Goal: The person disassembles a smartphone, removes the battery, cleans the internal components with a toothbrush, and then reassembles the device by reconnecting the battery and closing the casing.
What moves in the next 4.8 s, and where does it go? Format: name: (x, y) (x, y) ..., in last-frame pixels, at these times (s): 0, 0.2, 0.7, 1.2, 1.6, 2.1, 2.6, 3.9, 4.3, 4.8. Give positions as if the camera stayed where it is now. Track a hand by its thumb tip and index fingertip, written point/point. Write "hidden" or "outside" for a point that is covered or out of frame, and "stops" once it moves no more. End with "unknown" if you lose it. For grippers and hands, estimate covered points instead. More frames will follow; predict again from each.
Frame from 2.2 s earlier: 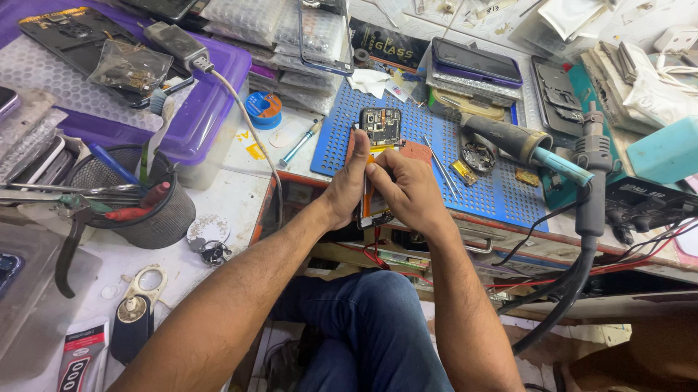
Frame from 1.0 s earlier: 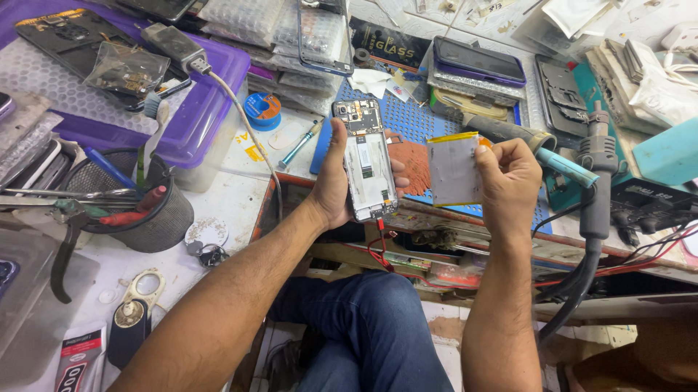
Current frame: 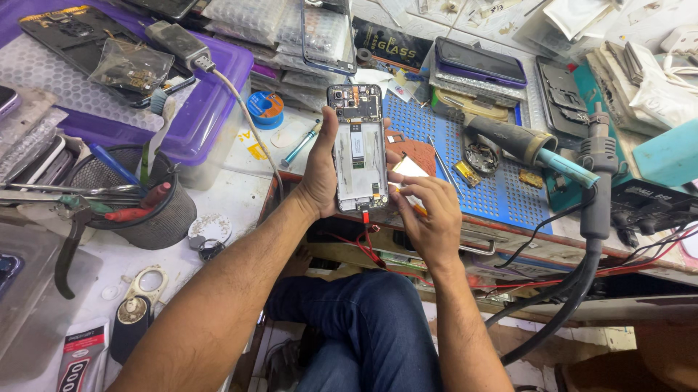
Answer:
opened smartphone: (359, 147) (358, 147) (363, 151) (363, 153) (362, 153) (368, 148) (404, 152) (366, 168) (396, 189) (399, 195)
phone battery with yellow edges: (409, 174) (433, 189) stops
red power cable with plug: (365, 219) (368, 217) (377, 220) (374, 222) (378, 221) (379, 233) (392, 236) hidden hidden hidden
left hand: (318, 110)/(389, 121) (318, 111)/(388, 120) (331, 116)/(390, 129) (341, 124)/(387, 142) (340, 123)/(386, 135) (381, 153)/(389, 149) (422, 188)/(393, 114) (337, 106)/(406, 128) (374, 133)/(435, 167) (384, 146)/(426, 170)
right hand: (395, 194)/(405, 189) (398, 197)/(407, 189) (404, 201)/(410, 189) (395, 205)/(404, 182) (407, 204)/(415, 183) (382, 219)/(386, 212) (408, 217)/(404, 219) (359, 253)/(358, 240) (429, 209)/(441, 198) (411, 186)/(417, 173)

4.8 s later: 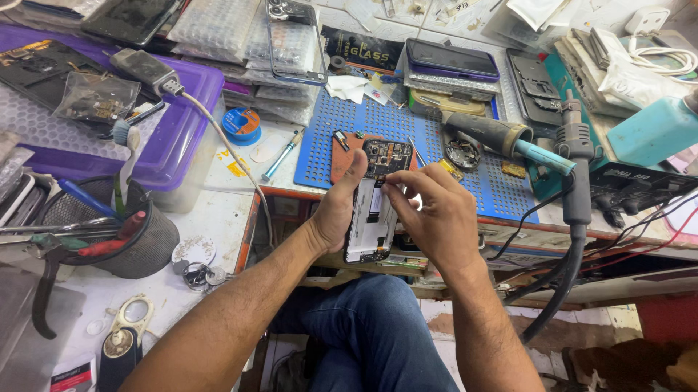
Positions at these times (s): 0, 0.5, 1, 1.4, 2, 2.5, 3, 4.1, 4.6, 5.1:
opened smartphone: (377, 200) (369, 200) (367, 197) (361, 191) (363, 192) (361, 191) (359, 190) (345, 174) (345, 171) (413, 176)
phone battery with yellow edges: (404, 193) (404, 193) (404, 193) (404, 193) (404, 193) (404, 193) (404, 193) (421, 136) (409, 145) (409, 145)
left hand: (356, 153)/(402, 172) (354, 146)/(402, 173) (342, 143)/(388, 159) (328, 133)/(398, 161) (331, 136)/(390, 149) (329, 135)/(387, 146) (327, 131)/(388, 149) (314, 133)/(335, 129) (313, 129)/(336, 126) (333, 134)/(327, 126)
right hand: (387, 190)/(391, 177) (381, 187)/(393, 177) (374, 189)/(377, 174) (381, 212)/(385, 208) (368, 228)/(398, 208) (370, 222)/(398, 204) (369, 218)/(409, 184) (413, 150)/(444, 123) (388, 190)/(392, 176) (432, 222)/(425, 206)

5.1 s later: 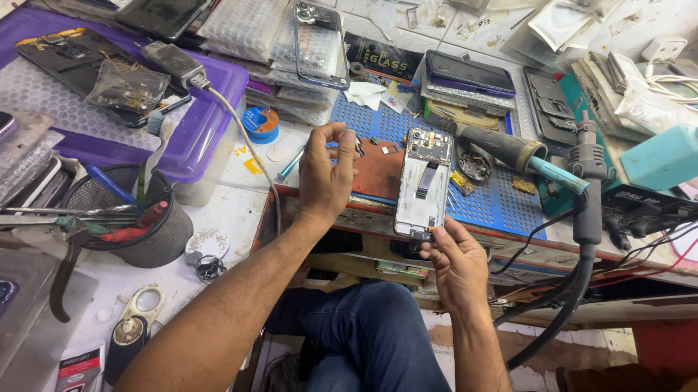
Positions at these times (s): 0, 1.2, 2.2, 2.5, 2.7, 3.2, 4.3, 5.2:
opened smartphone: (423, 184) (331, 158) (335, 163) (342, 176) (343, 178) (347, 176) stops
small black camera module: (359, 147) hidden hidden (375, 78) (326, 35) (307, 40) stops
left hand: (350, 139)/(344, 131) (321, 143)/(339, 126) (324, 145)/(340, 133) (334, 158)/(354, 148) (338, 159)/(356, 152) (340, 158)/(355, 154) (340, 158)/(354, 154) (348, 158)/(358, 156)
right hand: (440, 230)/(433, 214) (372, 143)/(374, 125) (355, 135)/(364, 123) (372, 83)/(388, 55) (329, 42)/(341, 1) (330, 87)/(335, 55) (387, 150)/(386, 140) (303, 13)/(303, 7)

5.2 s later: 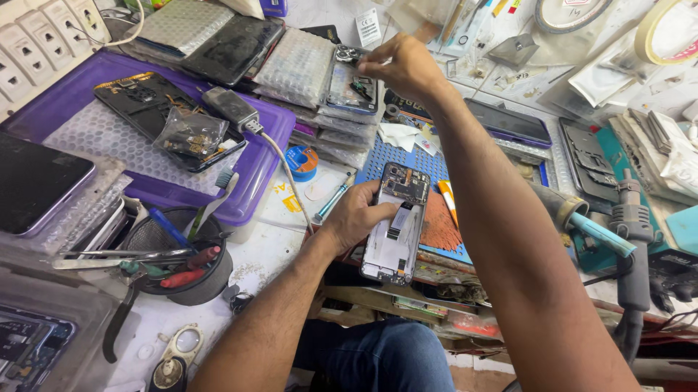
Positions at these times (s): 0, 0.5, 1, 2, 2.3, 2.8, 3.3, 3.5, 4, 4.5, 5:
opened smartphone: (396, 223) (410, 210) (428, 216) (422, 224) (419, 229) (427, 224) (467, 246) stops
white and green toothbrush: (211, 206) (211, 206) (211, 206) (197, 206) (377, 134) outside (443, 382) (456, 372) (483, 349) (520, 347) (515, 331)
white squeeze bottle with purple nozzle: hidden hidden hidden outside outside hidden hidden hidden hidden (467, 338) (496, 294)
left hand: (397, 206)/(405, 202) (415, 210)/(401, 180) (434, 227)/(406, 203) (407, 211)/(395, 197) (404, 212)/(393, 196) (445, 221)/(425, 185) outside outside outside (423, 312)/(465, 299) (465, 283)/(494, 270)
right hand: (362, 63)/(362, 57) (440, 239)/(462, 203) (426, 391)/(435, 375) (191, 207)/(213, 183) (538, 167)/(488, 150) (455, 384)/(440, 355) (454, 371)/(441, 350) (469, 383)/(454, 337) (512, 369)/(483, 325) (549, 373)/(513, 332) (548, 359)/(517, 322)

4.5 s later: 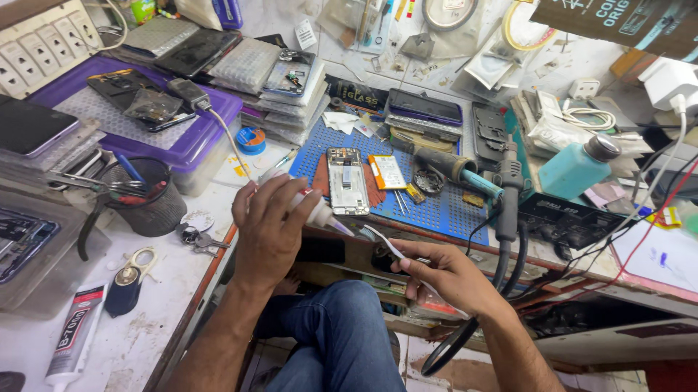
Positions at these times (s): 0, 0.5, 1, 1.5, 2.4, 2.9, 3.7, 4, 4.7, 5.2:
white and green toothbrush: (412, 268) (411, 258) (412, 257) (413, 257) (423, 263) (417, 266) (416, 270) (427, 270) (411, 207) (405, 210)
white squeeze bottle with purple nozzle: (302, 205) (332, 185) (335, 179) (335, 178) (302, 209) (108, 295) (115, 336) (115, 336) hidden hidden
left hand: (298, 209)/(315, 192) (336, 197)/(352, 183) (340, 196)/(356, 184) (342, 192)/(355, 182) (321, 222)/(314, 189) (147, 300)/(56, 289) (200, 335)/(115, 339) (332, 235)/(312, 203) (361, 191)/(356, 181) (360, 196)/(354, 188)
right hand: (403, 263)/(389, 243) (408, 258)/(395, 237) (408, 256)/(395, 236) (408, 256)/(396, 236) (417, 254)/(404, 232) (413, 257)/(402, 235) (410, 260)/(399, 237) (423, 256)/(413, 234) (398, 205)/(396, 188) (392, 204)/(386, 188)

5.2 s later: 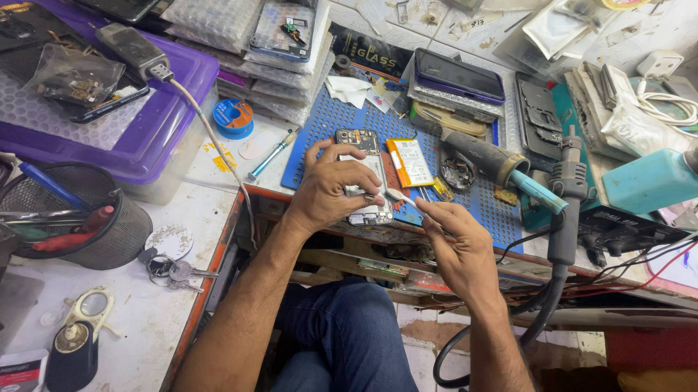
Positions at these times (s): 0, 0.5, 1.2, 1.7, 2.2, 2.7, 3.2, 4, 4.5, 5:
white and green toothbrush: (428, 215) (413, 215) (412, 216) (400, 209) (419, 213) (401, 210) (414, 217) (415, 224) (395, 208) (380, 218)
left hand: (383, 207)/(373, 195) (376, 205)/(374, 196) (373, 201)/(373, 194) (370, 200)/(373, 191) (370, 201)/(371, 192) (372, 201)/(375, 192) (371, 199)/(371, 190) (373, 195)/(371, 184) (369, 189)/(364, 181) (365, 186)/(361, 178)
right hand: (426, 222)/(420, 201) (414, 226)/(404, 202) (411, 226)/(402, 204) (404, 225)/(394, 202) (413, 221)/(403, 200) (407, 226)/(396, 204) (413, 228)/(403, 206) (393, 223)/(403, 166) (384, 221)/(377, 156) (383, 225)/(361, 166)

